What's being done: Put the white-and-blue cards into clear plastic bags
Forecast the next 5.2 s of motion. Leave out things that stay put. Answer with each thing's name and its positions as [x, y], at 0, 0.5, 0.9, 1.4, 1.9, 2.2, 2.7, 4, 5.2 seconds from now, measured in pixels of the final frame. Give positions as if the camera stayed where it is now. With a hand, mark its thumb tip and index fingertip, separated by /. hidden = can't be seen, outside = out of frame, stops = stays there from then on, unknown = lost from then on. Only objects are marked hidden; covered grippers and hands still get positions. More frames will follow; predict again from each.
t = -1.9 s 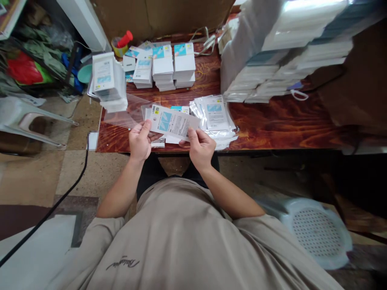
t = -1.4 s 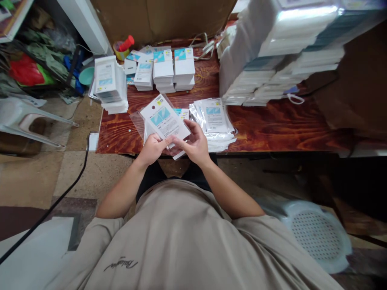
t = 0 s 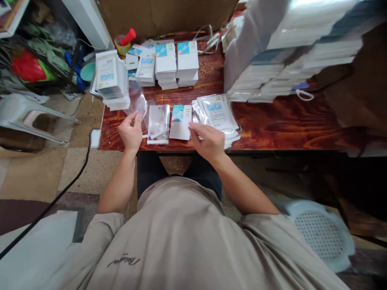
white-and-blue card: [180, 126] [187, 127] [179, 126] [166, 125] [188, 116] [194, 115] [215, 111] [219, 111] hidden
clear plastic bag: [136, 103] [143, 113] [143, 100] [153, 113] [188, 116] [194, 115] [215, 111] [219, 111] hidden
white-and-blue card: hidden hidden hidden hidden hidden hidden [181, 123] [181, 115] [203, 107]
clear plastic bag: hidden hidden hidden hidden hidden hidden [150, 114] [122, 106] [204, 107]
left hand: [140, 113]/[141, 113] [159, 115]/[154, 123] [158, 119]/[156, 123] [164, 127]/[166, 127] [188, 134]/[186, 130] [196, 140]/[193, 135] [155, 126]/[144, 123] [135, 110]/[134, 115] [169, 128]/[165, 129]
right hand: [192, 130]/[187, 130] [201, 124]/[199, 131] [194, 128]/[191, 135] [175, 144]/[180, 151] [191, 139]/[194, 115] [198, 129]/[201, 117] [200, 127]/[206, 116] [196, 117]/[194, 119] [212, 120]/[213, 119]

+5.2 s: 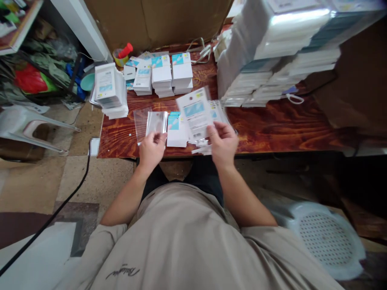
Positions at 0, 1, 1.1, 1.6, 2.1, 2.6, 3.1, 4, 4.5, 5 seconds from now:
white-and-blue card: [197, 115] [209, 118] [209, 118] [209, 118] [209, 118] [209, 118] hidden hidden hidden hidden
clear plastic bag: [197, 115] [209, 118] [209, 118] [209, 118] [209, 118] [209, 118] hidden hidden hidden hidden
white-and-blue card: [177, 132] [190, 121] [174, 135] [158, 130] [151, 126] [177, 120] [215, 118] stops
clear plastic bag: hidden [138, 109] [137, 109] [131, 112] [151, 126] [177, 120] [215, 118] stops
white-and-blue card: hidden hidden hidden hidden hidden hidden [177, 131] [186, 125] [182, 127] [167, 130]
clear plastic bag: hidden hidden hidden hidden hidden hidden [146, 123] [120, 115] [119, 118] [131, 124]
left hand: [166, 135]/[163, 136] [143, 119]/[140, 122] [143, 118]/[140, 122] [142, 122]/[140, 126] [155, 133]/[155, 129] [187, 140]/[181, 147] [155, 130]/[146, 128] [136, 117]/[136, 122] [136, 118]/[136, 122] [152, 125]/[151, 126]
right hand: [207, 126]/[208, 126] [202, 126]/[198, 131] [194, 129]/[193, 136] [169, 136]/[171, 142] [162, 144]/[173, 138] [189, 131]/[193, 130] [186, 138]/[187, 130] [192, 132]/[189, 128] [192, 132]/[189, 133] [184, 133]/[182, 139]

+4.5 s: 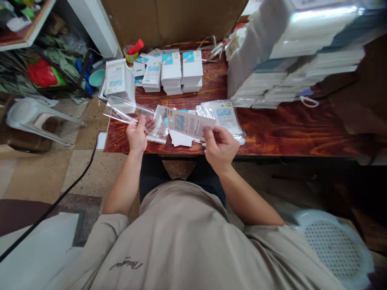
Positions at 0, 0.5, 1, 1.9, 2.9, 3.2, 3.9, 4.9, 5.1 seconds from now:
white-and-blue card: [190, 124] [176, 126] [170, 136] [222, 119] [222, 119] [222, 119] [222, 119] hidden hidden
clear plastic bag: [128, 112] [140, 119] [170, 136] [222, 119] [222, 119] [222, 119] [222, 119] hidden hidden
white-and-blue card: hidden hidden hidden [176, 128] [173, 138] [176, 139] [169, 134] [221, 118] [221, 118]
clear plastic bag: hidden hidden hidden [149, 108] [139, 108] [144, 108] [169, 134] [221, 118] [221, 118]
left hand: [144, 113]/[144, 118] [161, 121]/[159, 121] [180, 149]/[178, 149] [146, 119]/[143, 120] [144, 117]/[149, 122] [146, 117]/[150, 122] [176, 139]/[175, 133] [159, 128]/[151, 124] [152, 123]/[149, 124]
right hand: [200, 130]/[197, 130] [192, 130]/[190, 136] [185, 148]/[187, 139] [177, 148]/[179, 145] [190, 135]/[190, 142] [195, 134]/[194, 141] [183, 145]/[184, 131] [189, 139]/[191, 131] [182, 146]/[182, 142]

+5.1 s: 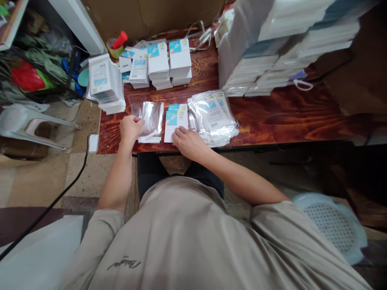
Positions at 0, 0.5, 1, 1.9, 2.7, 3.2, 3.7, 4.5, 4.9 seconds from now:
white-and-blue card: [175, 126] [174, 126] [157, 127] [136, 109] [212, 111] stops
clear plastic bag: [143, 117] [110, 112] [115, 121] [134, 109] [212, 111] stops
white-and-blue card: hidden hidden hidden hidden [175, 128] [185, 106] [148, 108] [162, 124] [158, 124]
clear plastic bag: hidden hidden hidden hidden [143, 119] [126, 106] [100, 113] [118, 115] [126, 117]
left hand: [144, 121]/[140, 122] [131, 117]/[127, 119] [134, 118]/[132, 122] [145, 125]/[146, 126] [141, 127]/[140, 128] [129, 118]/[132, 121] [103, 118]/[108, 117] [135, 118]/[135, 123] [144, 121]/[143, 124]
right hand: [174, 143]/[175, 138] [181, 139]/[179, 139] [168, 124]/[170, 134] [154, 117]/[158, 118] [173, 145]/[174, 141] [195, 114]/[190, 112] [155, 117]/[155, 114] [176, 126]/[180, 134] [174, 133]/[181, 142]

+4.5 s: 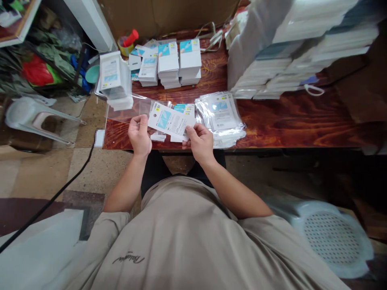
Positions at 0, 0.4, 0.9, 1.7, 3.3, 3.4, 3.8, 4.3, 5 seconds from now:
white-and-blue card: [171, 122] [167, 122] [161, 120] [221, 112] [218, 110] [218, 110] [218, 110] [218, 110] hidden
clear plastic bag: [129, 110] [136, 112] [160, 120] [221, 112] [218, 110] [218, 110] [218, 110] [218, 110] hidden
white-and-blue card: hidden hidden hidden [182, 126] [152, 105] [152, 103] [166, 120] [168, 122] [220, 100]
clear plastic bag: hidden hidden hidden [151, 116] [93, 104] [98, 105] [119, 106] [136, 112] [220, 100]
left hand: [144, 115]/[144, 120] [154, 118]/[152, 120] [173, 127]/[171, 124] [157, 127]/[148, 124] [115, 111]/[120, 112] [113, 111]/[118, 113] [136, 113]/[140, 115] [156, 119]/[156, 119] [162, 120]/[154, 121]
right hand: [186, 124]/[188, 133] [182, 131]/[189, 141] [179, 130]/[188, 131] [210, 124]/[216, 117] [161, 110]/[160, 112] [165, 110]/[165, 114] [179, 116]/[185, 128] [181, 130]/[187, 142] [229, 110]/[228, 112]

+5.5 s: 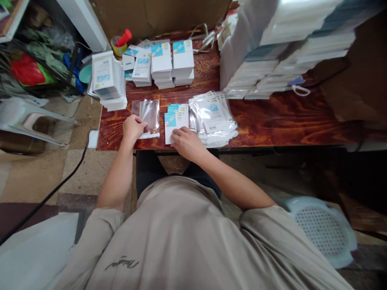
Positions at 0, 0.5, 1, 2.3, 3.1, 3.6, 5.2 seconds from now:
white-and-blue card: [174, 127] [179, 121] [178, 127] [171, 128] [161, 115] [214, 112] [215, 112]
clear plastic bag: [143, 114] [139, 110] [131, 106] [125, 106] [161, 115] [214, 112] [215, 112]
clear plastic bag: hidden hidden hidden hidden hidden [140, 115] [108, 108]
left hand: [147, 124]/[140, 121] [141, 109]/[139, 114] [138, 107]/[141, 113] [145, 115]/[148, 116] [174, 126]/[175, 126] [151, 124]/[139, 120] [122, 111]/[123, 117]
right hand: [172, 144]/[173, 141] [182, 134]/[178, 135] [195, 121]/[198, 130] [186, 130]/[191, 145] [177, 129]/[185, 120] [207, 120]/[210, 115] unknown

